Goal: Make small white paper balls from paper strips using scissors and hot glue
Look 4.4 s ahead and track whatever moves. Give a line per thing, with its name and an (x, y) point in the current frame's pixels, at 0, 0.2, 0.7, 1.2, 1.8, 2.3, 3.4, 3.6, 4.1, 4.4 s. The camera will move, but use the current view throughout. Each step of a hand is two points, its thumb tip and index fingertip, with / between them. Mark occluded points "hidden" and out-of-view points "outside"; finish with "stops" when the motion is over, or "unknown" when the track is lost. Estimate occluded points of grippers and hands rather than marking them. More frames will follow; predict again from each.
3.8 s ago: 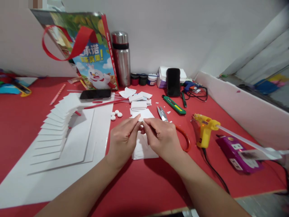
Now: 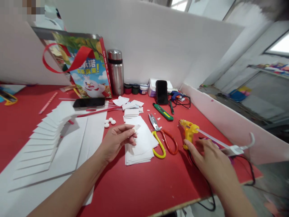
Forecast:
small white rolled paper ball: (136, 128) (137, 128) (134, 126) (131, 123) (133, 126) stops
yellow hot glue gun: (190, 130) (191, 130) (181, 118) (161, 128) (157, 133) (157, 133) (161, 131) stops
left hand: (136, 131)/(136, 129) (136, 131)/(137, 130) (133, 127)/(132, 127) (131, 124)/(130, 124) (133, 127)/(133, 126) (133, 126)/(132, 125) (132, 125)/(133, 128) stops

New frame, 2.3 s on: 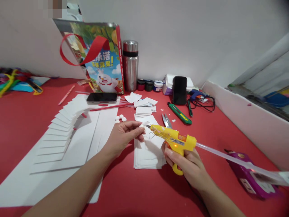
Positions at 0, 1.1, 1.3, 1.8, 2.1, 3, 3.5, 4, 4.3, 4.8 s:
small white rolled paper ball: (144, 125) (145, 126) (145, 126) (144, 127) (144, 127) (149, 132) (150, 135) stops
yellow hot glue gun: (176, 141) (181, 140) (178, 141) (178, 141) (179, 140) (213, 136) stops
left hand: (145, 128)/(144, 126) (144, 127)/(145, 130) (144, 127)/(145, 131) (143, 128)/(144, 131) (144, 127)/(144, 132) (148, 135)/(150, 133) (150, 137)/(150, 135) stops
right hand: (166, 148)/(167, 158) (170, 147)/(175, 161) (168, 149)/(171, 159) (167, 148)/(169, 158) (168, 148)/(172, 159) (202, 136)/(210, 152) (203, 143)/(213, 154) (210, 166)/(214, 161) (167, 128)/(162, 127) (159, 131)/(155, 132)

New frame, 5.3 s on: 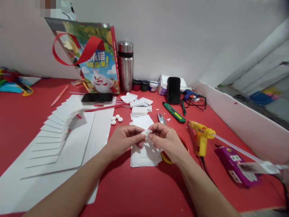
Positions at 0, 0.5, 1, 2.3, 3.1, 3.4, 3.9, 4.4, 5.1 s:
small white rolled paper ball: (145, 133) (146, 133) (145, 132) (142, 130) (140, 129) (139, 127) (142, 131) (144, 134) (142, 131)
left hand: (147, 135)/(148, 135) (146, 135)/(147, 134) (146, 134)/(146, 134) (144, 132)/(143, 133) (144, 131)/(141, 130) (142, 129)/(140, 128) (143, 134)/(143, 131) (146, 137)/(146, 135) (144, 134)/(143, 131)
right hand: (148, 135)/(149, 132) (148, 134)/(149, 132) (149, 137)/(147, 132) (150, 140)/(143, 131) (149, 140)/(140, 129) (147, 141)/(140, 125) (153, 128)/(153, 128) (147, 132)/(151, 132) (150, 132)/(145, 132)

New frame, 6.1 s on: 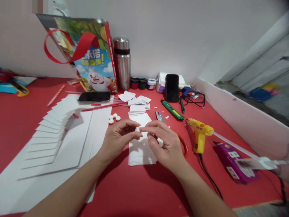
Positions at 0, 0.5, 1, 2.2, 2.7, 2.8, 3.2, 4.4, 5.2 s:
left hand: (142, 133)/(139, 128) (142, 134)/(140, 131) (143, 134)/(140, 130) (140, 131)/(139, 129) (140, 132)/(138, 129) (140, 132)/(138, 129) (139, 131)/(138, 129) (138, 130)/(137, 130) (141, 134)/(139, 122)
right hand: (151, 136)/(139, 131) (150, 137)/(141, 132) (149, 138)/(142, 133) (149, 137)/(144, 132) (149, 138)/(142, 132) (149, 137)/(142, 133) (149, 140)/(141, 132) (148, 143)/(140, 133) (150, 134)/(140, 129)

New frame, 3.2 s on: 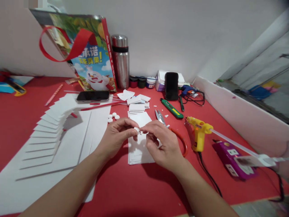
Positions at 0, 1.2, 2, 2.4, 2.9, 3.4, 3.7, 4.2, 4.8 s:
left hand: (138, 130)/(137, 128) (137, 129)/(136, 128) (140, 133)/(138, 120) (140, 131)/(138, 120) (138, 128)/(137, 121) (141, 134)/(137, 120) (141, 133)/(138, 120) (141, 134)/(138, 122) (143, 135)/(144, 130)
right hand: (149, 139)/(140, 131) (148, 141)/(139, 131) (150, 133)/(139, 128) (147, 135)/(137, 129) (149, 137)/(137, 129) (149, 128)/(153, 128) (155, 122)/(156, 127) (161, 116)/(163, 131) (171, 111)/(173, 131)

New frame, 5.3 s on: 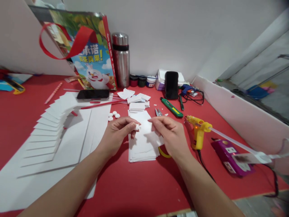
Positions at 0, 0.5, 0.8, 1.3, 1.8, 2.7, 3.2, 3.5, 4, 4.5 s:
small white rolled paper ball: (137, 127) (141, 131) (142, 131) (142, 133) (141, 133) (142, 131) (141, 130) (140, 131) (140, 126) (137, 125)
scissors with yellow and red handles: (160, 115) (160, 115) (160, 115) (160, 115) (160, 115) (160, 115) (160, 115) (160, 115) (160, 115) (166, 129)
left hand: (136, 123)/(138, 126) (143, 131)/(146, 129) (143, 134)/(148, 121) (143, 135)/(147, 118) (142, 135)/(146, 118) (143, 135)/(145, 113) (142, 133)/(142, 111) (141, 133)/(143, 112) (140, 126)/(141, 123) (138, 126)/(139, 121)
right hand: (155, 119)/(151, 125) (148, 119)/(143, 131) (150, 119)/(143, 129) (142, 128)/(139, 127) (141, 128)/(139, 127) (155, 118)/(158, 124) (145, 124)/(144, 124) (141, 126)/(140, 125) (154, 124)/(156, 131) (168, 139)/(171, 133)

